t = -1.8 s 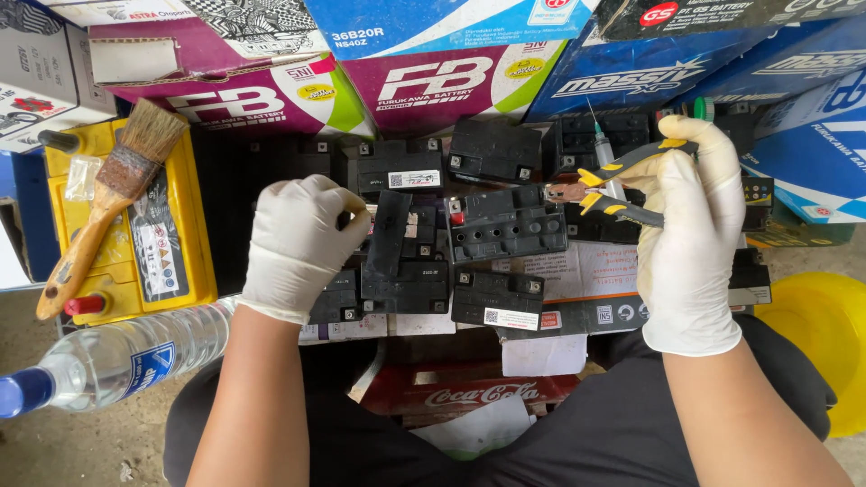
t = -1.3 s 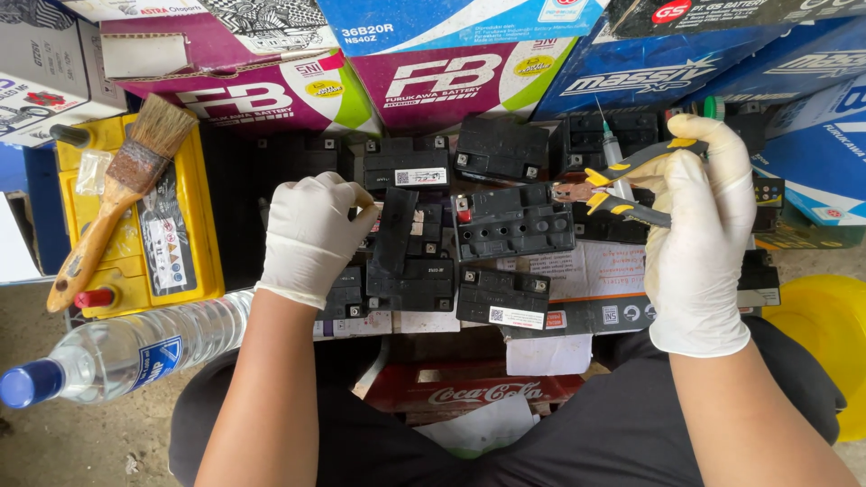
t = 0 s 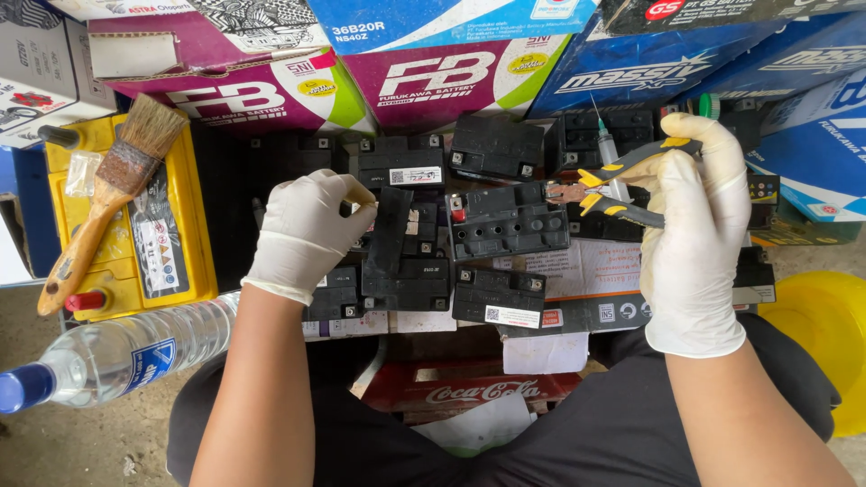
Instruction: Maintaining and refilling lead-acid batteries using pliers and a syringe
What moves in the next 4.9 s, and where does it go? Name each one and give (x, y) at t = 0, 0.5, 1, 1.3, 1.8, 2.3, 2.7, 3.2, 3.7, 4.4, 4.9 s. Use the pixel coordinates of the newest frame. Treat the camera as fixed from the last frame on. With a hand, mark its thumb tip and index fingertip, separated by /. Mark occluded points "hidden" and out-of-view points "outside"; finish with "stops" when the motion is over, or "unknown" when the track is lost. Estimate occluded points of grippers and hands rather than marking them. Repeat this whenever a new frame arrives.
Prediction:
pliers with yellow and gray handles: (602, 191) (607, 193) (622, 211) (589, 216) (590, 211) (590, 212) (587, 210) (575, 217) (566, 222) (576, 219) (581, 217)
small black rubber cell cap: hidden hidden hidden hidden hidden hidden hidden (529, 228) (526, 228) (476, 186) (410, 161)
left hand: (365, 212)/(360, 208) (483, 230)/(465, 178) (519, 263)/(516, 201) (520, 261)/(525, 217) (518, 265)/(521, 219) (519, 264)/(520, 218) (519, 253)/(520, 222) (520, 246)/(517, 220) (521, 244)/(517, 221) (471, 207)/(469, 189) (412, 177)/(396, 158)
right hand: (671, 170)/(670, 119) (677, 169)/(669, 126) (703, 177)/(708, 144) (638, 192)/(647, 162) (653, 159)/(645, 133) (654, 158)/(646, 137) (650, 156)/(642, 138) (634, 171)/(629, 145) (616, 182)/(616, 156) (634, 176)/(631, 148) (638, 173)/(635, 145)

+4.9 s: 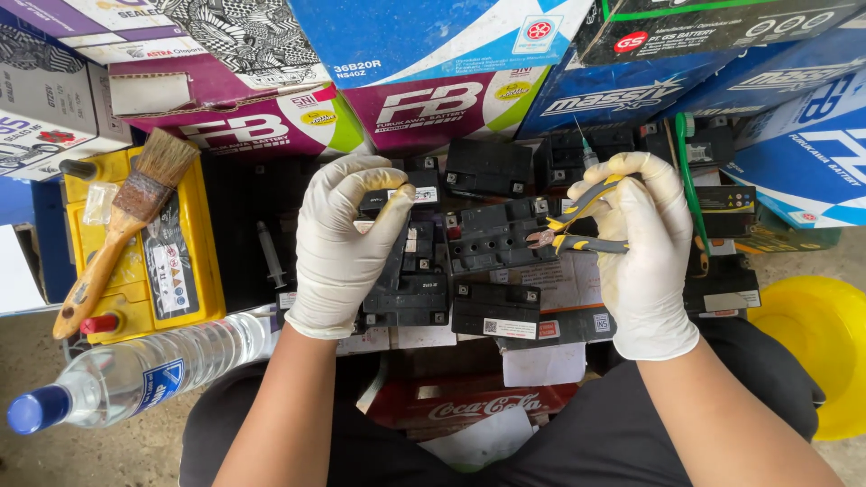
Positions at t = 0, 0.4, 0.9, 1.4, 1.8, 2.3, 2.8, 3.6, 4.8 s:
left hand: (412, 198)/(397, 182) (411, 204)/(397, 189) (404, 218)/(398, 204) (421, 237)/(417, 226) (424, 237)/(417, 226) (420, 228)/(415, 217) (419, 238)/(413, 230) (421, 237)/(412, 227) (429, 230)/(419, 222)
right hand: (622, 189)/(617, 165) (624, 192)/(619, 165) (625, 190)/(618, 165) (619, 192)/(614, 166) (620, 192)/(617, 167) (618, 195)/(613, 166) (614, 193)/(611, 165) (613, 197)/(608, 162) (607, 202)/(603, 162)

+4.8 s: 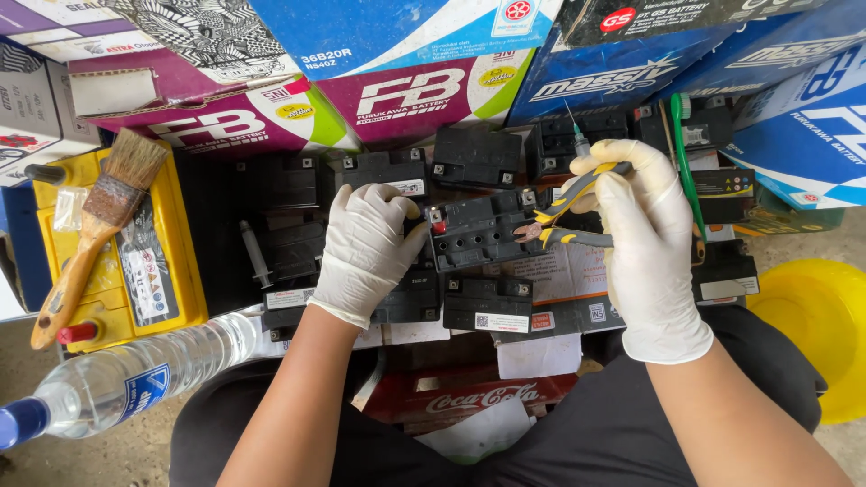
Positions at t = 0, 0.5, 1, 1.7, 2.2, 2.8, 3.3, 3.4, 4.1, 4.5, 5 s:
pliers with yellow and gray handles: (559, 225) (559, 225) (571, 218) (582, 215) (584, 223) (584, 222) (581, 217) (581, 216) (581, 221) (578, 224) (574, 226)
left hand: (420, 226)/(409, 218) (407, 201)/(417, 186) (441, 199)/(443, 173) (520, 259)/(518, 222) (530, 258)/(531, 224) (524, 265)/(532, 225) (525, 264)/(525, 228) stops
right hand: (603, 192)/(598, 151) (606, 187)/(604, 148) (618, 184)/(618, 140) (632, 183)/(633, 143) (618, 208)/(614, 173) (639, 182)/(637, 143) (642, 173)/(635, 141) (642, 170)/(634, 140) (645, 179)/(638, 142) (637, 180)/(633, 145) (630, 186)/(630, 151)

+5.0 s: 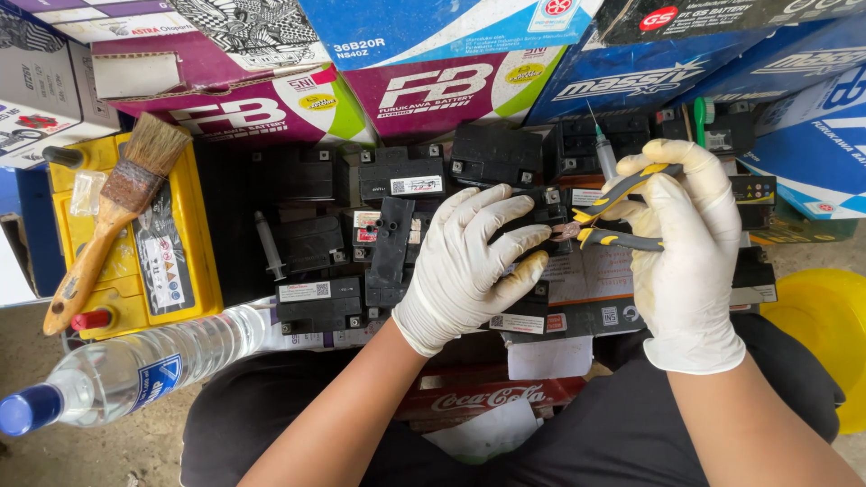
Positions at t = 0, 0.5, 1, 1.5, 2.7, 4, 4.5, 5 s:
pliers with yellow and gray handles: (595, 226) (592, 239) (592, 236) (592, 236) (590, 237) stops
right hand: (655, 187)/(658, 151) (645, 198)/(643, 158) (647, 192)/(638, 155) (650, 191)/(643, 154) (645, 199)/(644, 158) (649, 195)/(646, 159) (648, 199)/(641, 159) (639, 205)/(635, 164)

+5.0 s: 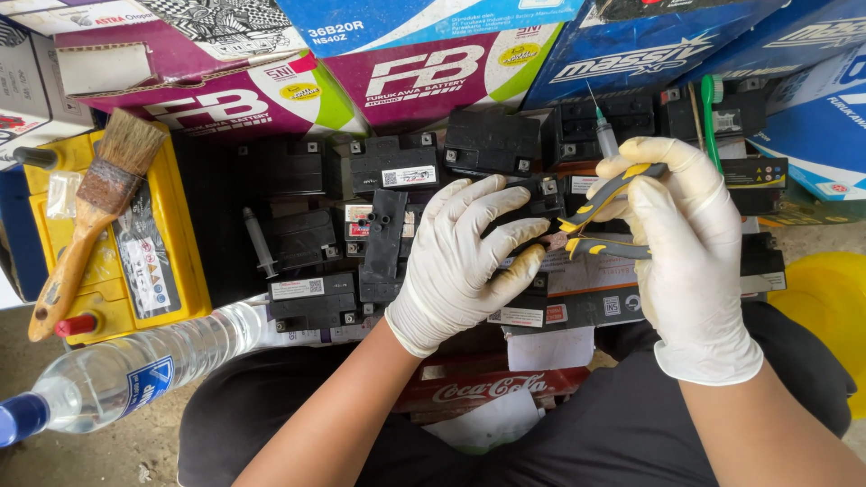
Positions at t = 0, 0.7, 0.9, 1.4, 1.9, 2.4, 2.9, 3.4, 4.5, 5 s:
pliers with yellow and gray handles: (583, 234) (583, 235) (584, 234) (594, 227) (591, 228) (594, 226) (597, 225) (617, 213) (591, 224) (592, 227)
right hand: (637, 194)/(632, 151) (640, 185)/(633, 149) (640, 186)/(632, 148) (654, 182)/(646, 139) (645, 185)/(642, 143) (655, 180)/(650, 138) (658, 185)/(657, 143) (692, 173)/(693, 127) (653, 177)/(650, 138) (653, 181)/(650, 142)

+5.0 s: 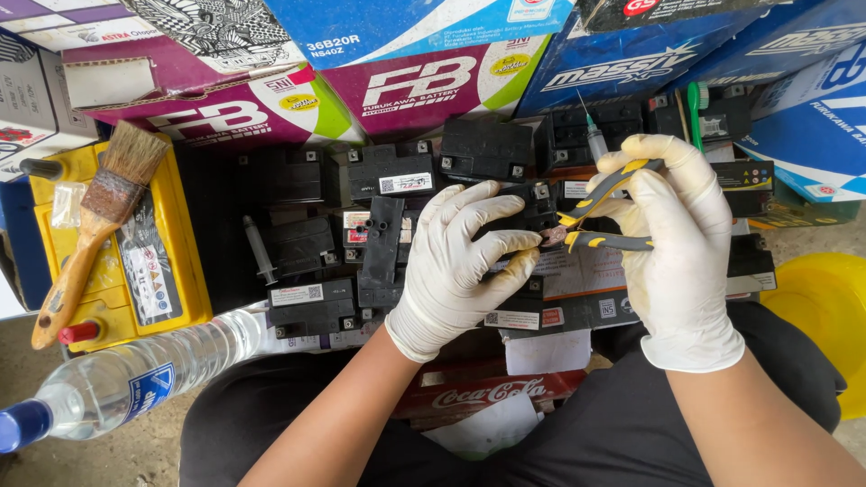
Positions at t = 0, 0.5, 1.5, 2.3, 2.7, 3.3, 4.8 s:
pliers with yellow and gray handles: (582, 229) (582, 236) (581, 225) (579, 226) (589, 217) (587, 215) (683, 116)
left hand: (532, 253)/(528, 238) (535, 251)/(528, 233) (535, 251)/(529, 234) (532, 249)/(531, 231) (427, 187)/(401, 182) (398, 245)/(394, 240) (438, 227)/(427, 186)
right hand: (639, 183)/(635, 146) (649, 206)/(639, 163) (661, 170)/(641, 148) (648, 166)/(627, 153) (660, 162)/(646, 146) (662, 159)/(651, 142) (749, 83)/(765, 66)

